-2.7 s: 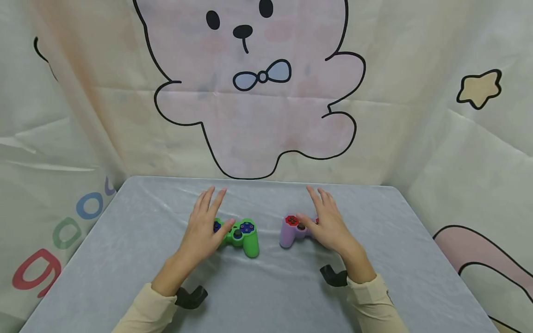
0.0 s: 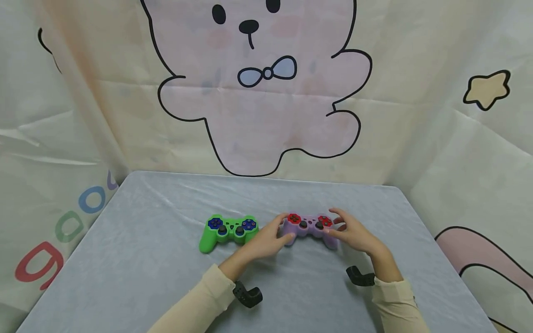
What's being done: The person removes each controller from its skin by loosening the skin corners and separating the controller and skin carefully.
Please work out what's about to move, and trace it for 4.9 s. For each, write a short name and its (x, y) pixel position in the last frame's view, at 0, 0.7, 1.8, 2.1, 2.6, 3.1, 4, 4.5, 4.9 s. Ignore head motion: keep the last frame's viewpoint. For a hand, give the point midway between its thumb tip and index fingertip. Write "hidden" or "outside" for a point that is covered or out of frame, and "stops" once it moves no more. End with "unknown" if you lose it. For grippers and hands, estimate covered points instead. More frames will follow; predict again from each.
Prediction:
red game controller in purple silicone skin: (310, 227) (310, 226) (309, 220) (308, 219) (308, 225) (309, 230) (311, 236) stops
left hand: (296, 224) (296, 224) (288, 216) (286, 217) (290, 222) (293, 226) (299, 223) (302, 228) (304, 228)
right hand: (330, 221) (328, 226) (328, 219) (329, 217) (328, 221) (327, 220) (328, 230) (326, 240) (326, 240)

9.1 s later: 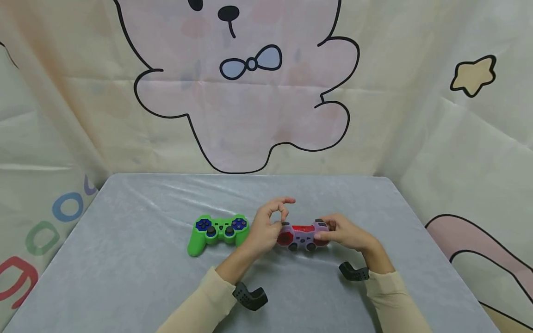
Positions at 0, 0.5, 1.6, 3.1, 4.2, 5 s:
left hand: (286, 222) (294, 229) (289, 227) (288, 218) (286, 226) (296, 232)

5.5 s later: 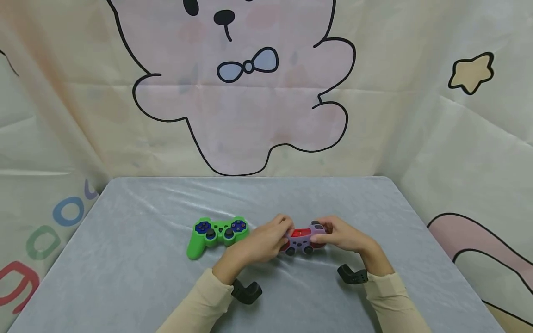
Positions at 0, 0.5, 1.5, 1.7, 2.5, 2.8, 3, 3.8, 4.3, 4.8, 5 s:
left hand: (294, 239) (289, 237) (283, 232) (285, 227) (291, 235) (292, 236) (293, 237) (293, 239) (294, 241) stops
right hand: (316, 242) (318, 239) (319, 241) (319, 240) (317, 226) (317, 229) (317, 232) (320, 236) (322, 242) (328, 243) (330, 242)

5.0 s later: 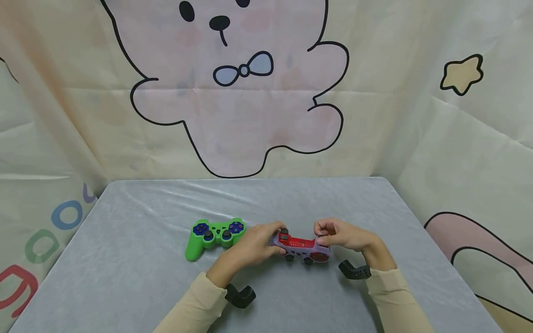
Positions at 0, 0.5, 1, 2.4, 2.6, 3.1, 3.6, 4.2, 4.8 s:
red game controller in purple silicone skin: (300, 247) (300, 246) (297, 238) (296, 230) stops
left hand: (291, 243) (290, 241) (287, 234) (285, 228) stops
right hand: (326, 242) (327, 238) (327, 237) (325, 231) (324, 232) (323, 224) (321, 223) (313, 223) (309, 226)

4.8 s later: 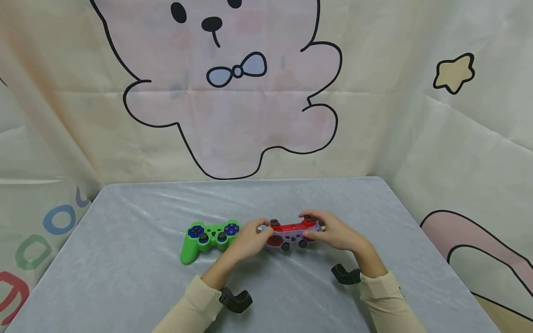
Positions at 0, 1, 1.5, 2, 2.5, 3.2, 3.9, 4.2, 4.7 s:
red game controller in purple silicone skin: (292, 233) (290, 223) stops

